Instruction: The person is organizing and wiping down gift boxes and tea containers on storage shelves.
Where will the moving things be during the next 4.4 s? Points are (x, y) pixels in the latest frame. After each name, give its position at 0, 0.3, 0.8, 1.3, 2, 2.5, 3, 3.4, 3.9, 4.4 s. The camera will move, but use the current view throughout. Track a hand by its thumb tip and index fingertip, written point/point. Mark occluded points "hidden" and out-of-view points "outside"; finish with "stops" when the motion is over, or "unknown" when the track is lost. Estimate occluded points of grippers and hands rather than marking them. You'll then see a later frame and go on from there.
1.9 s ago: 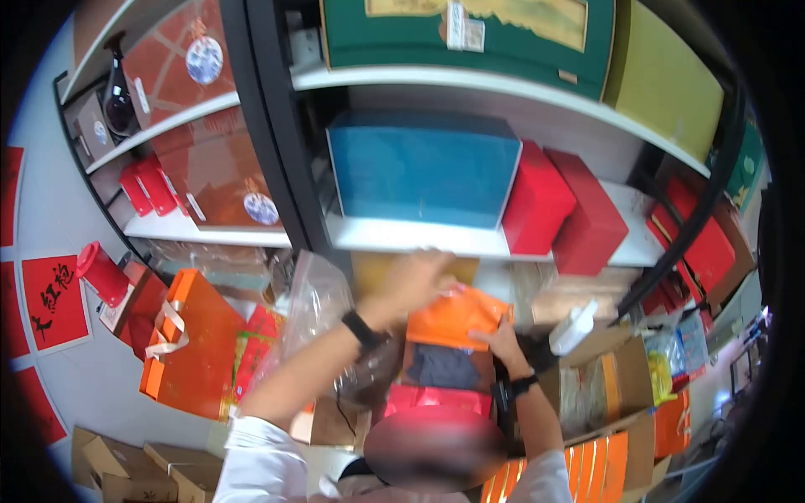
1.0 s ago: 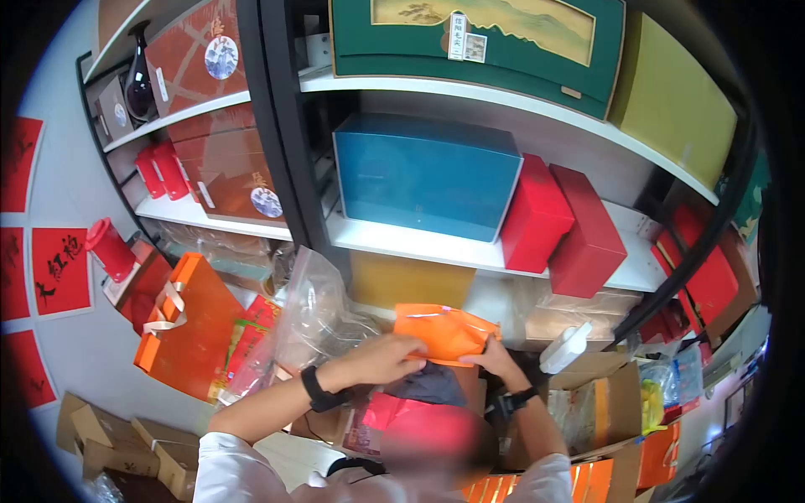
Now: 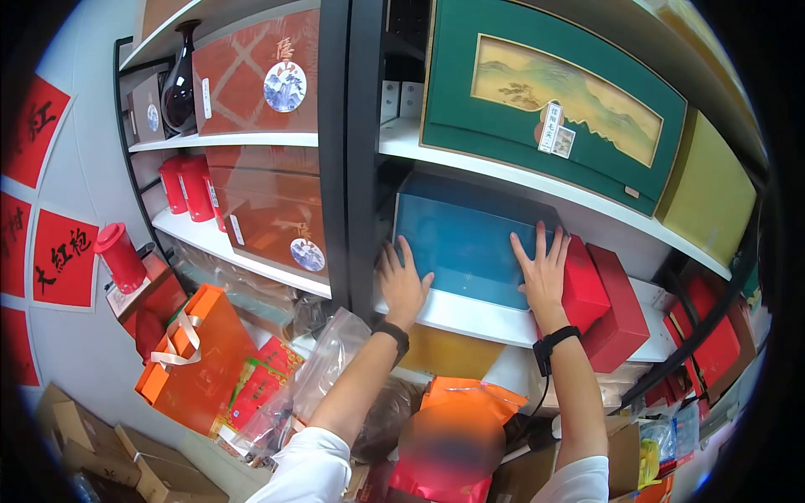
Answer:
bright red gift box with emblem: (584, 284) (584, 284) (584, 284) (584, 284) (584, 284) (580, 291) (602, 318) (603, 345) (480, 303) (470, 284)
long dark red gift box: (619, 309) (619, 309) (608, 314) (628, 323) (648, 322) (663, 333) stops
left hand: (429, 275)/(396, 237) (428, 277)/(396, 243) (457, 323)/(452, 297) (517, 365)/(522, 333) (547, 374)/(547, 330) (561, 358)/(557, 316) (557, 378)/(562, 340) (573, 360)/(548, 318) (447, 314)/(420, 272) (422, 303)/(408, 279)
right hand: (523, 286)/(511, 234) (522, 278)/(517, 240) (615, 304)/(638, 291) (626, 337)/(647, 315) (655, 344)/(662, 313) (575, 324)/(614, 294) (622, 344)/(654, 312) (643, 366)/(651, 328) (534, 309)/(548, 264) (506, 317)/(521, 291)

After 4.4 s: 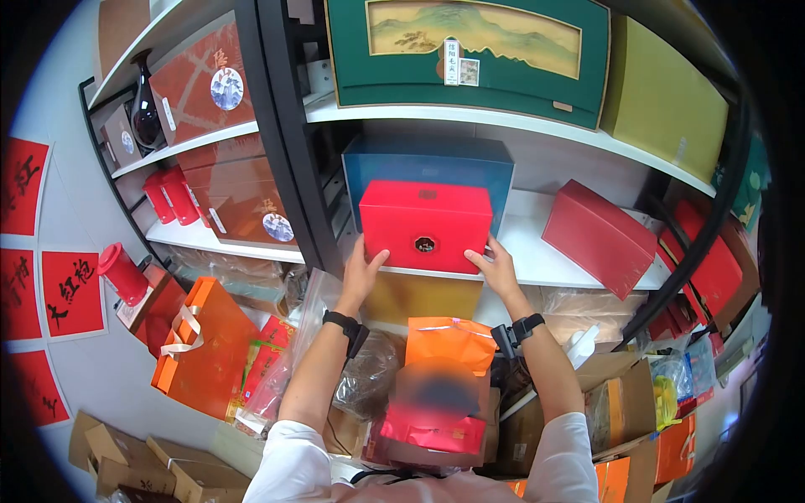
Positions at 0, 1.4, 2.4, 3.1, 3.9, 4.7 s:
long dark red gift box: (600, 238) (600, 238) (623, 232) (612, 244) (616, 265) (643, 234)
left hand: (384, 252)/(369, 232) (398, 254)/(374, 233) (397, 256)/(370, 234) (397, 255)/(370, 236) (518, 303)/(478, 244) (575, 261)/(546, 207)
right hand: (467, 253)/(481, 226) (448, 268)/(472, 233) (634, 264)/(654, 237) (624, 261)/(643, 255) (613, 323)/(598, 301) (589, 282)/(603, 245)

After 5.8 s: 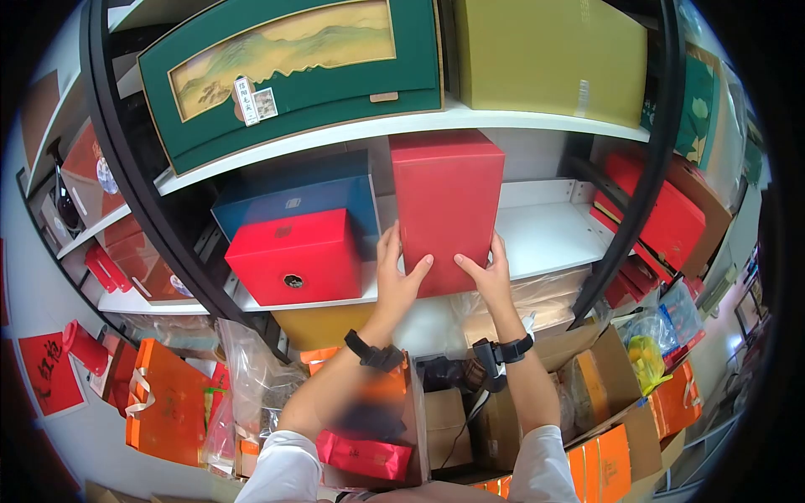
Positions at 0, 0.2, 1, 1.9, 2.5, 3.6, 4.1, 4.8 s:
long dark red gift box: (445, 211) (447, 212) (438, 203) (429, 206) (450, 202) (460, 233) (489, 258) (466, 253)
left hand: (428, 257)/(399, 221) (429, 261)/(400, 223) (424, 275)/(396, 243) (419, 281)/(394, 247) (418, 262)/(389, 214) (470, 290)/(403, 237) (505, 298)/(466, 283) (480, 284)/(475, 281)
right hand: (459, 256)/(484, 222) (460, 258)/(485, 224) (455, 262)/(480, 228) (459, 258)/(483, 227) (460, 271)/(474, 243) (495, 301)/(462, 279) (557, 306)/(543, 293) (541, 241)/(526, 251)

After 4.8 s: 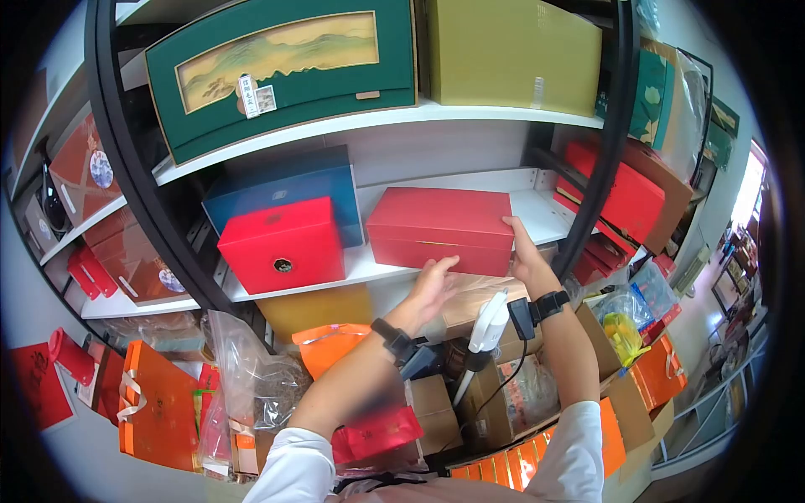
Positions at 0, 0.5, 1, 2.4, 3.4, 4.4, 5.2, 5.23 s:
long dark red gift box: (440, 230) (443, 224) (418, 202) stops
left hand: (455, 255)/(449, 257) (409, 250)/(410, 216) (406, 239)/(392, 207) (407, 259)/(387, 233) (410, 270)/(401, 274) (251, 408)/(246, 417) (239, 502)/(244, 501) outside/(242, 502)
right hand: (506, 215)/(494, 228) (487, 242)/(499, 213) (465, 210)/(473, 190) (454, 210)/(472, 210) (461, 217)/(482, 206) (392, 439)/(385, 409) outside/(311, 500) outside/(306, 501)

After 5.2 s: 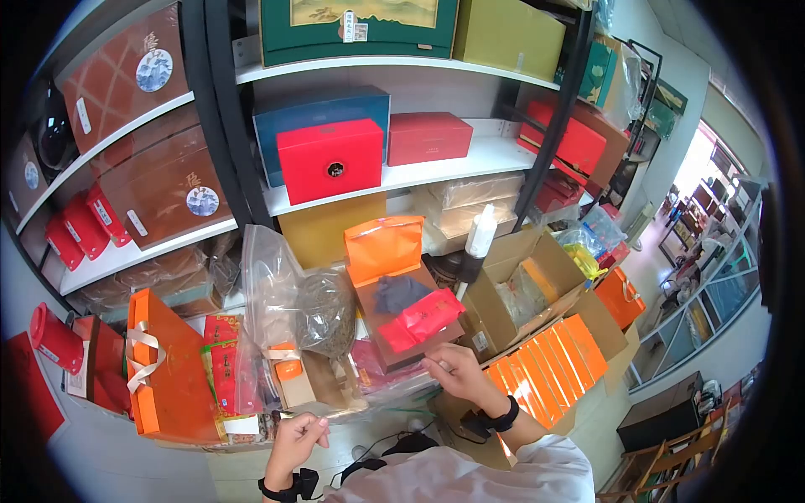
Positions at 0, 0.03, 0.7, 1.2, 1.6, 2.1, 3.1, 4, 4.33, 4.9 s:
bright red gift box with emblem: (331, 160) (331, 160) (331, 160) (331, 160) (331, 160) (331, 156) (419, 159) (475, 176) (478, 186) (481, 180)
left hand: (322, 425)/(324, 423) (322, 427)/(323, 425) (416, 432)/(420, 427) outside (300, 283)/(287, 256) (321, 176)/(298, 154) (385, 149)/(382, 159) (430, 157)/(428, 163) (427, 151)/(433, 167) (415, 162)/(417, 167)
right hand: (428, 365)/(425, 356) (425, 367)/(422, 358) (498, 392)/(487, 391) (443, 415)/(432, 413) (428, 278)/(414, 256) (369, 168)/(367, 148) (467, 157)/(453, 162) (527, 179)/(508, 180) (538, 169)/(512, 175) (546, 186)/(525, 173)

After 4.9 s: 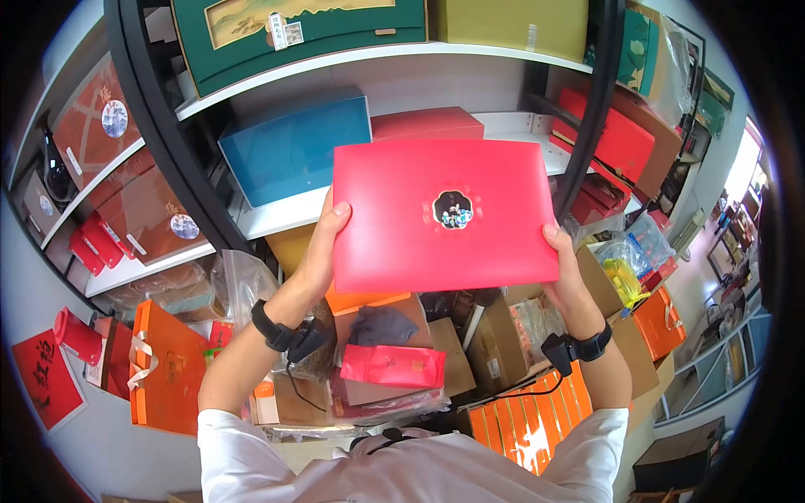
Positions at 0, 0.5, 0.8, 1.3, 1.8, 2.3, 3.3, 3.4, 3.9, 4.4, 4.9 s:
bright red gift box with emblem: (444, 215) (467, 204) (517, 212) (545, 145) (521, 137) (512, 130) stops
left hand: (336, 200)/(364, 197) (374, 195)/(404, 198) (470, 212)/(436, 184) (398, 249)/(366, 199) (383, 254)/(352, 206) (381, 264)/(349, 222) (338, 291)/(342, 292) (317, 301)/(325, 317) outside unknown
right hand: (545, 224)/(524, 198) (593, 250)/(551, 208) (540, 249)/(521, 231) (551, 140)/(565, 166) (498, 141)/(536, 151) (495, 127)/(527, 141) (506, 180)/(504, 184) (521, 210)/(518, 215) (507, 338)/(499, 336) (337, 495)/(317, 494) (383, 400)/(376, 392)

